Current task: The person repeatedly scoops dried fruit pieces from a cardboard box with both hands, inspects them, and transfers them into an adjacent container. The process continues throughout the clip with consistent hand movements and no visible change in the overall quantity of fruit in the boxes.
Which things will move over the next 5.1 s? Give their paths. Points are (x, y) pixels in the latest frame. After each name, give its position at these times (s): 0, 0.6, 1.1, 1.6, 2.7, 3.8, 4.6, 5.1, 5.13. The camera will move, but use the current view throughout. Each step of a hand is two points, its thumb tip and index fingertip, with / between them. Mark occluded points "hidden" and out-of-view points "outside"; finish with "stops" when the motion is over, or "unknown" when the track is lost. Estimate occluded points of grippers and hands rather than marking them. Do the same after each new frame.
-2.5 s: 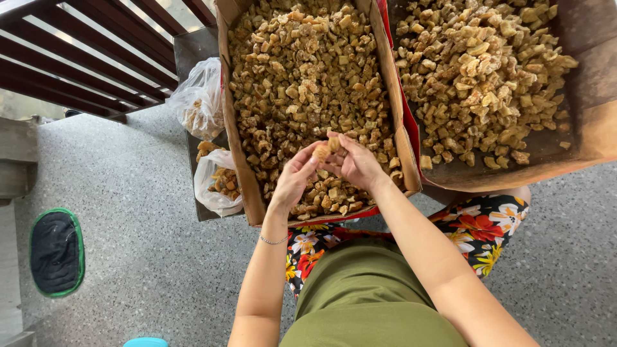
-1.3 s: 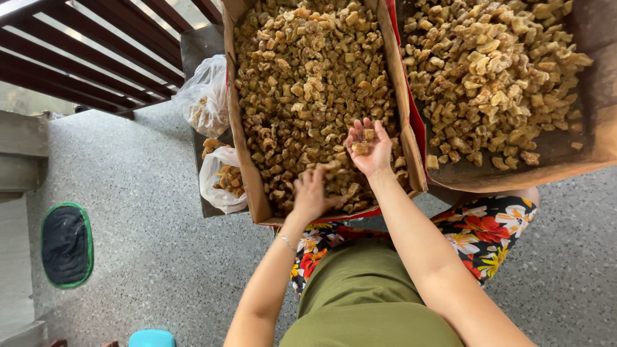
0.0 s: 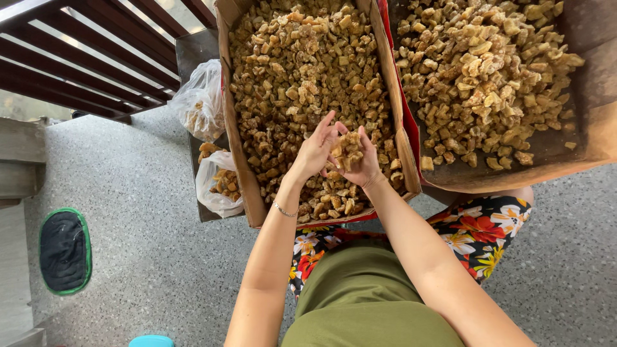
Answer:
left hand: (333, 130)/(330, 111) (317, 135)/(319, 120) (337, 114)/(335, 99) (302, 131)/(292, 119) (289, 141)/(312, 150) (327, 152)/(329, 136) (325, 153)/(332, 126) (284, 169)/(278, 150) (282, 170)/(275, 152)
right hand: (362, 126)/(335, 125) (362, 128)/(333, 128) (359, 127)/(330, 129) (369, 125)/(345, 124) (372, 125)/(346, 121) (363, 127)/(335, 128) (369, 126)/(340, 126) (371, 122)/(354, 122) (375, 120)/(359, 120)

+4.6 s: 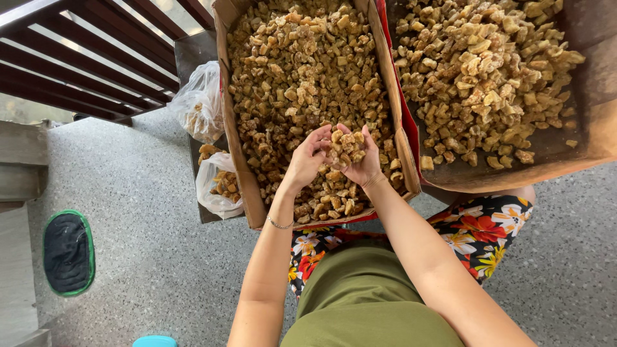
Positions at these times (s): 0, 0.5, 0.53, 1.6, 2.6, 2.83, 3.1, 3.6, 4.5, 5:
handful of dried fruit pieces: hidden hidden hidden hidden (335, 150) (338, 149) (342, 148) (333, 149) (329, 153) (323, 156)
left hand: (324, 153)/(330, 126) (283, 169)/(277, 150) (281, 170)/(274, 152) (293, 158)/(271, 130) (328, 153)/(328, 140) (331, 151)/(332, 140) (323, 142)/(316, 136) (331, 144)/(328, 141) (318, 142)/(319, 148) (308, 142)/(320, 147)
right hand: (368, 125)/(339, 125) (370, 121)/(353, 122) (374, 119)/(357, 119) (378, 89)/(381, 86) (355, 131)/(338, 133) (356, 129)/(334, 134) (363, 128)/(335, 129) (341, 144)/(334, 135) (333, 149)/(327, 145) (336, 149)/(327, 143)

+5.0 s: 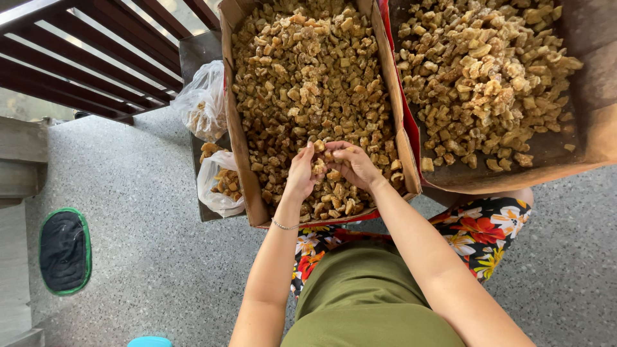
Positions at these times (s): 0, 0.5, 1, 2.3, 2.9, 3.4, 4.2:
handful of dried fruit pieces: (324, 157) (348, 151) (336, 154) (344, 155) (336, 153) (346, 152) (369, 139)
left hand: (309, 143)/(320, 148) (336, 142)/(339, 133) (327, 150)/(326, 130) (325, 144)/(326, 140) (328, 149)/(325, 141) (338, 145)/(337, 135) (320, 175)/(316, 164)
right hand: (336, 150)/(328, 144) (372, 126)/(343, 129) (342, 139)/(329, 139) (362, 129)/(336, 134) (335, 149)/(331, 145) (356, 131)/(341, 127) (380, 127)/(374, 118)

